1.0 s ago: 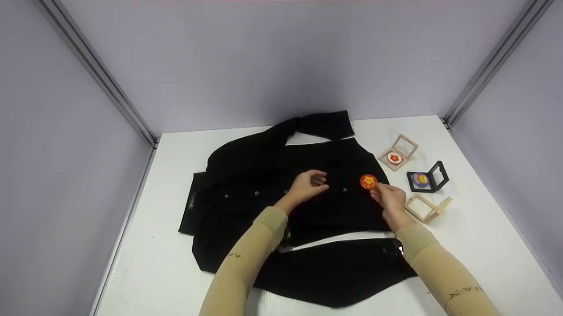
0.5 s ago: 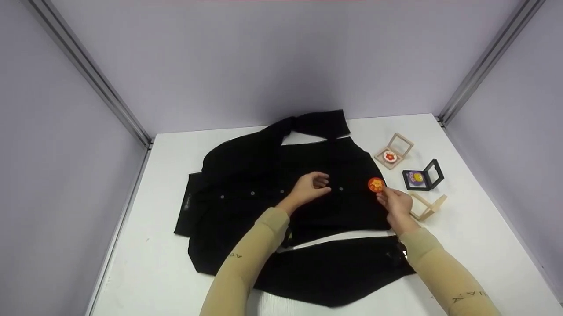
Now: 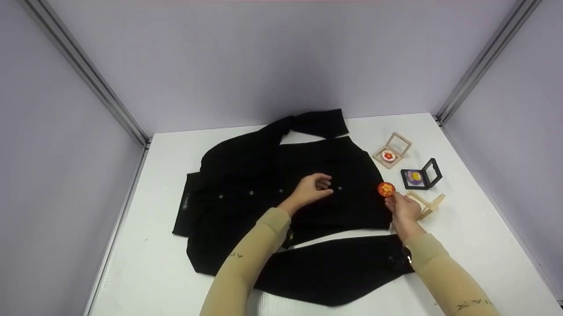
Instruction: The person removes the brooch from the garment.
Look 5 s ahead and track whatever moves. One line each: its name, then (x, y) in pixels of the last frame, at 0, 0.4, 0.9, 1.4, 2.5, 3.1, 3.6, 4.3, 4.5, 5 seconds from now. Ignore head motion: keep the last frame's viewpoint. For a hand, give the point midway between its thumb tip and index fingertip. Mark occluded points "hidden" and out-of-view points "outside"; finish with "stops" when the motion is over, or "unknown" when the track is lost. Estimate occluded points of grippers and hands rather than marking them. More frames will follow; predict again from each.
round red brooch with yellow flower: (386, 190) (392, 193) (398, 196) (405, 200) (413, 207) stops
left hand: (330, 185) (331, 187) (334, 187) (341, 189) (349, 194) (350, 195) (349, 196) (342, 196) (339, 196) (333, 194)
right hand: (392, 193) (397, 197) (404, 201) (406, 204) (414, 211) (415, 212) (415, 212) (400, 205) (395, 205) (384, 202)

